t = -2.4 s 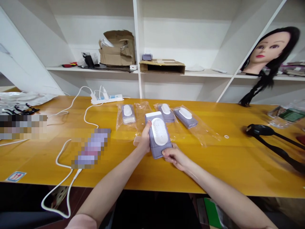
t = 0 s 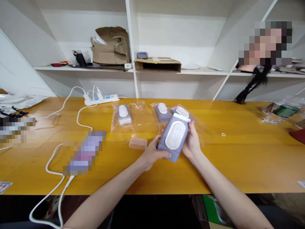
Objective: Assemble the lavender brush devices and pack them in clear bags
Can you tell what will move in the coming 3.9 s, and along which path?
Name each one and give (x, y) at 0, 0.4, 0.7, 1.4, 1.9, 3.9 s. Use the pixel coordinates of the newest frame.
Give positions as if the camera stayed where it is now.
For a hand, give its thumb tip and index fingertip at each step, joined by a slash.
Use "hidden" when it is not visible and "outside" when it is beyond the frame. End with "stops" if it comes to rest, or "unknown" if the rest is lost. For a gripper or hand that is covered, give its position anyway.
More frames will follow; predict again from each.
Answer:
lavender brush device with white oval pad: (174, 137) (172, 131) (173, 133) (163, 150) (157, 162) hidden
white brush end piece: (182, 118) (180, 111) (185, 116) hidden hidden (165, 144)
left hand: (172, 154)/(168, 139) (169, 148)/(166, 139) (166, 146)/(162, 138) (159, 137)/(161, 140) (161, 137)/(165, 142) unknown
right hand: (192, 118)/(172, 118) (190, 113)/(171, 111) (190, 112)/(177, 111) (171, 126)/(170, 128) (163, 135)/(166, 139) (160, 144)/(164, 141)

